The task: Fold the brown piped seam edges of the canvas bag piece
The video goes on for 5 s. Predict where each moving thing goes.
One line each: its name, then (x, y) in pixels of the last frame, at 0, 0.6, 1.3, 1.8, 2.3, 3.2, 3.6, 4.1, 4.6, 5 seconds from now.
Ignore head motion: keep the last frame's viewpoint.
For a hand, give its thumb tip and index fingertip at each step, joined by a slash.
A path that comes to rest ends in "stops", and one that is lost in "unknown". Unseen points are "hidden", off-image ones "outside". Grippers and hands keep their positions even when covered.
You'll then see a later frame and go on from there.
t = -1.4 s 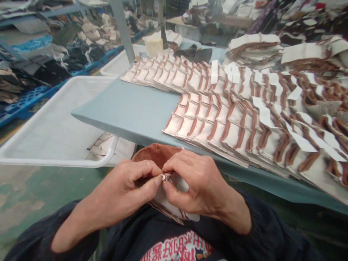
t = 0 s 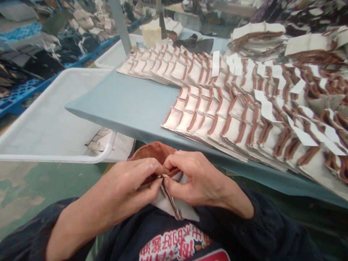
cream canvas bag piece with brown lining: (166, 188) (174, 180) (169, 181) (164, 182) (166, 186) (181, 189) (178, 192) (179, 189) (176, 184) (174, 183)
left hand: (155, 178)/(160, 184) (158, 176)/(170, 175) (159, 179)/(158, 192) (168, 193)/(150, 198) (164, 184)/(147, 198) (165, 163)/(167, 162) (174, 171)/(166, 174) (170, 162)/(168, 172) (169, 161)/(165, 172) (166, 158)/(164, 172)
right hand: (168, 180)/(167, 181) (171, 174)/(173, 176) (170, 183)/(171, 185) (167, 202)/(171, 191) (166, 186)/(167, 188) (175, 171)/(191, 165) (174, 172)/(184, 168) (178, 163)/(179, 166) (167, 168)/(177, 165) (165, 166)/(177, 165)

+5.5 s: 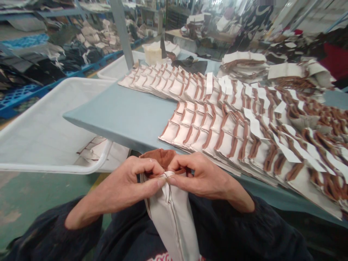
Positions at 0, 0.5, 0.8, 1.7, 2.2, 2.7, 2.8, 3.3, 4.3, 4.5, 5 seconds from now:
cream canvas bag piece with brown lining: (170, 203) (175, 210) (176, 209) (180, 208) (180, 206) (176, 205) (175, 206) (170, 208) (173, 212) stops
left hand: (164, 178)/(158, 191) (166, 183)/(168, 195) (171, 182)/(167, 192) (172, 181)/(169, 189) (168, 185)/(161, 190) (168, 180)/(154, 187) (167, 180)/(154, 187) (162, 183)/(150, 189) (160, 184)/(156, 198) (161, 187)/(156, 200) (164, 188)/(156, 198)
right hand: (165, 181)/(171, 183) (172, 182)/(176, 187) (170, 186)/(178, 186) (176, 178)/(179, 181) (173, 178)/(178, 180) (173, 186)/(183, 184) (171, 186)/(182, 184) (164, 189)/(176, 187) (167, 185)/(175, 189) stops

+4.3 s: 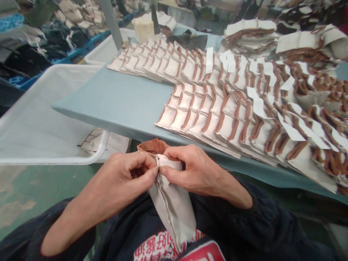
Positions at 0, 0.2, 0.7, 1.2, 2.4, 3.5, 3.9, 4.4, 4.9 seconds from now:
left hand: (156, 169)/(152, 182) (156, 172)/(153, 184) (159, 172)/(152, 182) (158, 171)/(152, 181) (153, 169)/(153, 178) (157, 163)/(155, 178) (157, 163)/(157, 171) (156, 164)/(156, 178) (157, 166)/(157, 183)
right hand: (163, 170)/(171, 173) (163, 171)/(171, 174) (162, 170)/(171, 174) (160, 171)/(168, 170) (164, 168)/(166, 174) (166, 161)/(166, 166) (166, 162)/(164, 167) (166, 164)/(166, 171) (169, 165)/(168, 173)

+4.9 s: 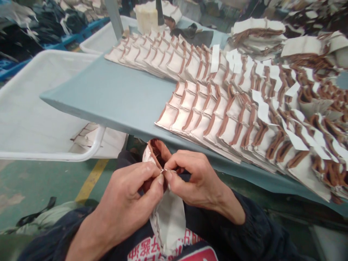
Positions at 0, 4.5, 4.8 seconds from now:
cream canvas bag piece with brown lining: (168, 200) hidden (140, 162)
white label strip: (215, 58) (184, 28) (158, 134)
right hand: (170, 172)/(168, 181) (187, 29)/(183, 35) (142, 127)/(144, 129)

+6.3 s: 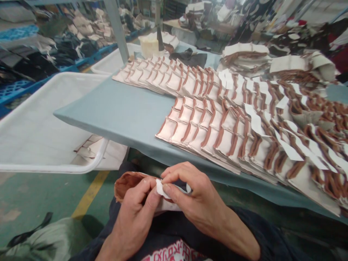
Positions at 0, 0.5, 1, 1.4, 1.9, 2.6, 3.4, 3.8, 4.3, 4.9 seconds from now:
cream canvas bag piece with brown lining: (155, 197) (151, 202) (147, 202) (147, 199) (147, 203) (148, 202) (149, 202) (147, 199) (149, 200) (150, 200)
white label strip: (164, 188) (160, 192) (158, 190) (168, 202) (161, 197) (163, 196) (166, 198) (164, 199) (166, 198) (167, 200)
left hand: (160, 185)/(163, 201) (156, 187)/(159, 201) (153, 185)/(155, 203) (151, 177)/(154, 198) (153, 177)/(150, 203) (154, 180)/(145, 208) (154, 183)/(156, 206) (156, 196)/(158, 203) (152, 192)/(161, 199) (152, 195)/(162, 204)
right hand: (166, 184)/(160, 185) (153, 191)/(146, 185) (150, 186)/(155, 189) (161, 190)/(164, 197) (157, 187)/(157, 189) (158, 191)/(161, 193) (164, 191)/(163, 191) (161, 191)/(161, 191) (161, 191)/(161, 191) (163, 193)/(165, 195)

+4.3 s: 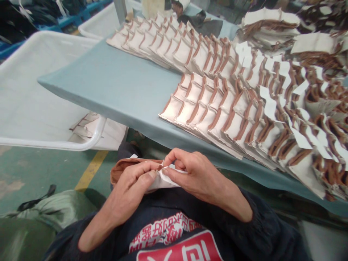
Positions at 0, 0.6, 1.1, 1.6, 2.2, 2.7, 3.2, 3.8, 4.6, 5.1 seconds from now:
cream canvas bag piece with brown lining: (152, 178) (153, 178) (152, 179) (152, 179) (151, 178) (153, 177) (151, 175) stops
white label strip: (170, 177) (170, 179) (170, 181) (169, 181) (169, 183) (171, 185) (164, 171) (178, 185) (174, 187) (174, 175)
left hand: (156, 171)/(164, 178) (156, 173)/(165, 182) (159, 179)/(164, 188) (156, 178)/(164, 183) (155, 179)/(167, 180) (154, 178)/(165, 184) (157, 176)/(162, 184) (161, 173)/(170, 179) (153, 168)/(158, 180) (163, 168)/(163, 179)
right hand: (165, 170)/(165, 170) (166, 172)/(168, 175) (165, 173)/(167, 176) (164, 174)/(165, 173) (164, 176)/(169, 181) (163, 175)/(169, 178) (164, 171)/(165, 180) unknown

